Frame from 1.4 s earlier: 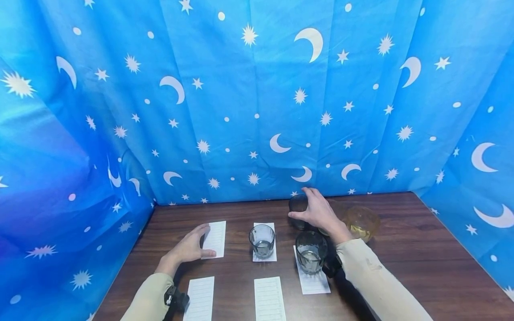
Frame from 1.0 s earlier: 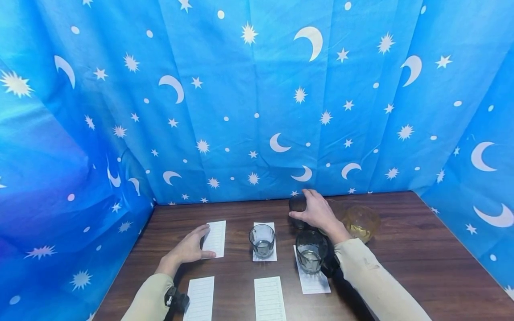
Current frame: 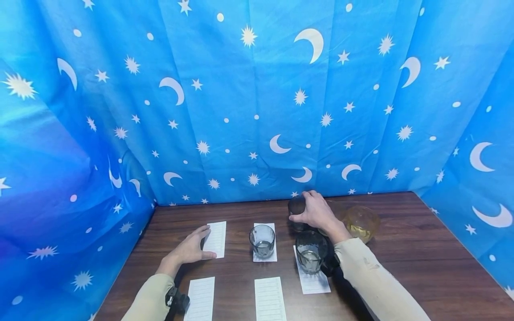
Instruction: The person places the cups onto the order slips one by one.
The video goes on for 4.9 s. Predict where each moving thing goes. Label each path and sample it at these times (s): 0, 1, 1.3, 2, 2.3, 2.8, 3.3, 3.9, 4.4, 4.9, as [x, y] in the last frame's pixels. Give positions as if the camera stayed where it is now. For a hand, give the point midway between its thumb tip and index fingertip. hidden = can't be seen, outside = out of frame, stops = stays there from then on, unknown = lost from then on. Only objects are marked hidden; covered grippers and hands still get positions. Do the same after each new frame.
smoky gray glass cup: [299, 214] [295, 204] [291, 201] [273, 200] [264, 199] [250, 201] [236, 207] [230, 214] [225, 219] [220, 221]
right hand: [300, 205] [294, 196] [289, 193] [272, 192] [263, 192] [249, 196] [235, 201] [229, 208] [224, 213] [220, 215]

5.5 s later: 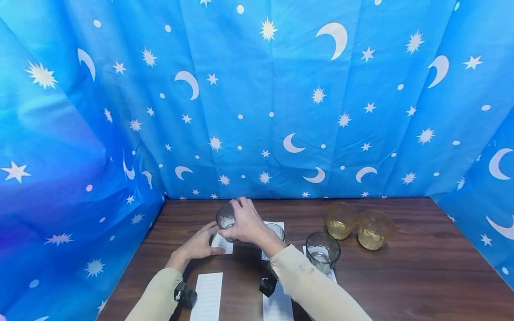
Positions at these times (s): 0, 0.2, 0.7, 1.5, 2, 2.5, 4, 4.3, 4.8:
smoky gray glass cup: [229, 222] [229, 223] [227, 225] [224, 230] stops
right hand: [229, 216] [228, 216] [227, 219] [224, 223] [223, 224] [222, 225] [221, 225] [221, 225] [224, 219]

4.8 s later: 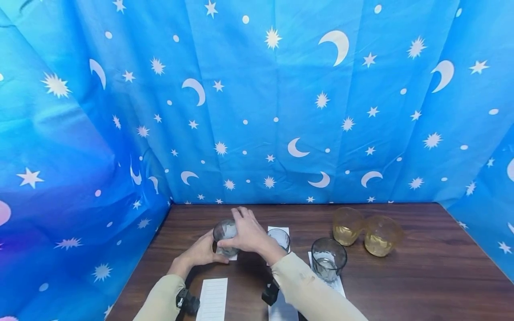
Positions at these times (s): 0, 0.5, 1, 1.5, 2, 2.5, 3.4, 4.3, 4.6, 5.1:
left hand: [233, 242] [228, 241] [223, 238] [226, 239] [242, 249] [264, 276] [278, 305] [279, 309] stops
right hand: [229, 224] [244, 213] [267, 208] [287, 204] [308, 199] [333, 200] [360, 204] [369, 216] [371, 217] [376, 219]

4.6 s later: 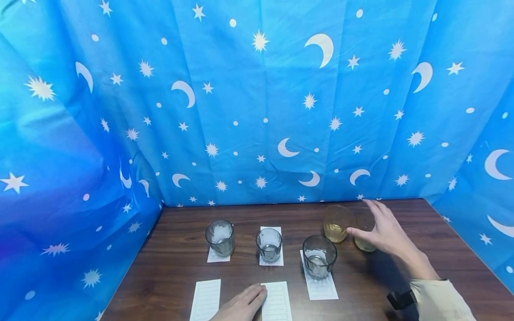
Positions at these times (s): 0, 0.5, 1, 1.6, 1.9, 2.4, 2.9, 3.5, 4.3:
amber glass cup: [369, 232] [369, 232] [369, 232] [368, 232] [369, 232] [377, 227] [378, 225] [376, 224] [354, 223]
right hand: [360, 214] [364, 217] [366, 221] [366, 221] [367, 222] [376, 217] [376, 215] [373, 212] [348, 214]

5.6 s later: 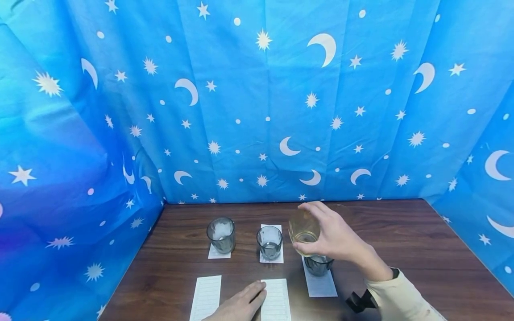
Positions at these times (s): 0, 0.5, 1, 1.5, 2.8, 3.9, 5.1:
amber glass cup: [305, 231] [295, 238] [288, 247] [281, 257] [278, 281] [276, 288] [272, 295]
right hand: [299, 226] [290, 234] [282, 242] [275, 254] [272, 276] [269, 286] [266, 294]

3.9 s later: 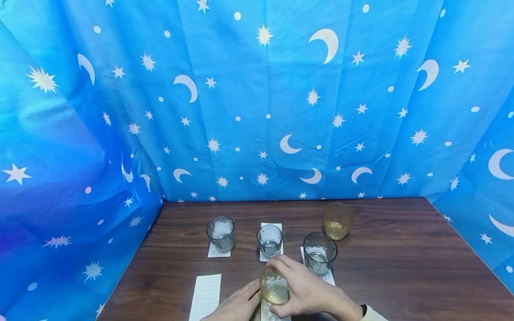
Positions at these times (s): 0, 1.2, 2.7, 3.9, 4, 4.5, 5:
left hand: [271, 307] [270, 303] [271, 302] [262, 304] [260, 303] [252, 300] [238, 299]
right hand: [269, 286] [266, 294] [267, 295] [274, 282] [276, 278] [299, 248] [317, 227]

